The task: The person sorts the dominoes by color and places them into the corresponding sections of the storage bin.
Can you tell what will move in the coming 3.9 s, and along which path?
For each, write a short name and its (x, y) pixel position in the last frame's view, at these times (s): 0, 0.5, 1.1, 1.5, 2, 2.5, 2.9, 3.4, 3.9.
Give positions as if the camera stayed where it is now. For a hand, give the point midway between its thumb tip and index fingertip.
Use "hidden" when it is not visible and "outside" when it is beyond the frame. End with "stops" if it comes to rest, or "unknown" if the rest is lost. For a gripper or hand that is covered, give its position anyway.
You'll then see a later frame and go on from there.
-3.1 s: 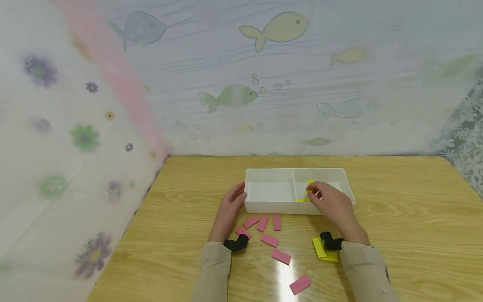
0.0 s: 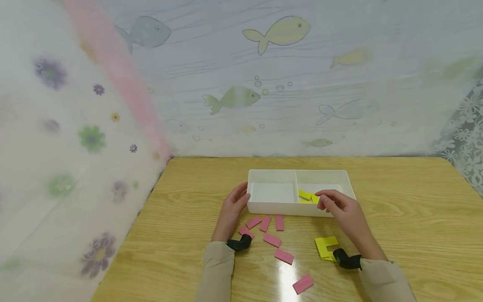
yellow domino: (329, 257) (329, 257) (329, 257) (331, 256) (329, 251) (330, 243) (329, 243) (329, 241) (327, 240)
yellow domino: (331, 241) (331, 241) (331, 241) (331, 241) (330, 242) (327, 235) (327, 235) (325, 233) (318, 230)
yellow domino: (321, 247) (321, 247) (321, 247) (321, 247) (320, 245) (318, 238) (318, 238) (315, 234) (308, 237)
right hand: (317, 197) (317, 214) (322, 226) (318, 239) (317, 243) (319, 239) (320, 239) (319, 237) (321, 233)

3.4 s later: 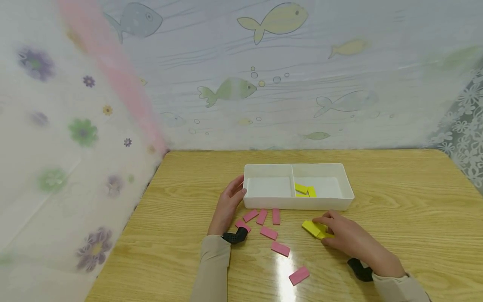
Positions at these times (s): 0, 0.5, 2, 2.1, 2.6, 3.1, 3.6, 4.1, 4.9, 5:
yellow domino: (325, 235) (323, 234) (319, 225) (319, 225) (316, 222) (315, 218) (315, 218) (314, 217) (310, 202) (311, 201)
left hand: (242, 183) (242, 182) (242, 182) (242, 182) (242, 182) (242, 182) (242, 183) (242, 183) (240, 171) (239, 170)
right hand: (315, 231) (317, 227) (315, 223) (315, 223) (311, 222) (312, 218) (311, 217) (311, 217) (307, 203) (307, 202)

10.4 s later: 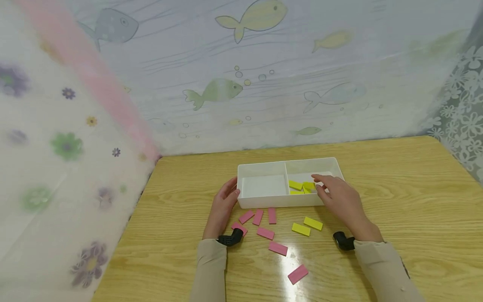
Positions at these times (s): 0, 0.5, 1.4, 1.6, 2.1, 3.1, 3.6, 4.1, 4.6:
right hand: (312, 183) (312, 185) (311, 189) (312, 190) (315, 191) (321, 195) (312, 206) (311, 212) (311, 217)

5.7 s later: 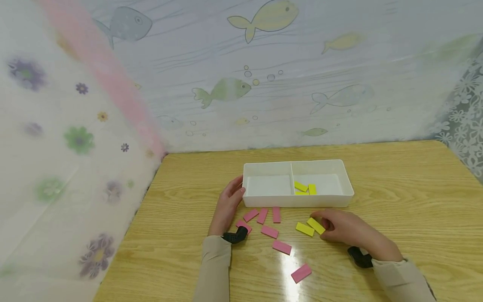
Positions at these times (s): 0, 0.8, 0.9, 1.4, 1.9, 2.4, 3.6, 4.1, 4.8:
yellow domino: (316, 226) (315, 225) (315, 225) (315, 222) (314, 221) (330, 187) (329, 185) (330, 184) (334, 182)
right hand: (315, 226) (311, 227) (311, 227) (311, 224) (310, 221) (326, 187) (326, 184) (326, 184) (331, 181)

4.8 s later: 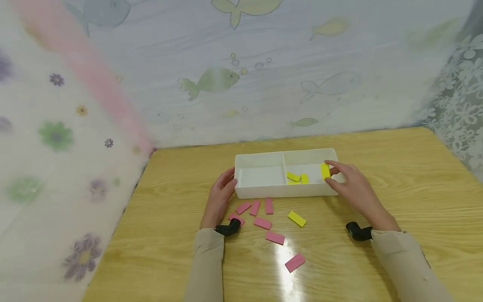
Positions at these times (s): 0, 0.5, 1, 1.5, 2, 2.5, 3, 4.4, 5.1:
yellow domino: (325, 171) (316, 182) stops
right hand: (322, 171) (320, 174) (319, 176) (319, 178) (324, 174) (320, 178) (312, 192) (294, 214) (295, 220)

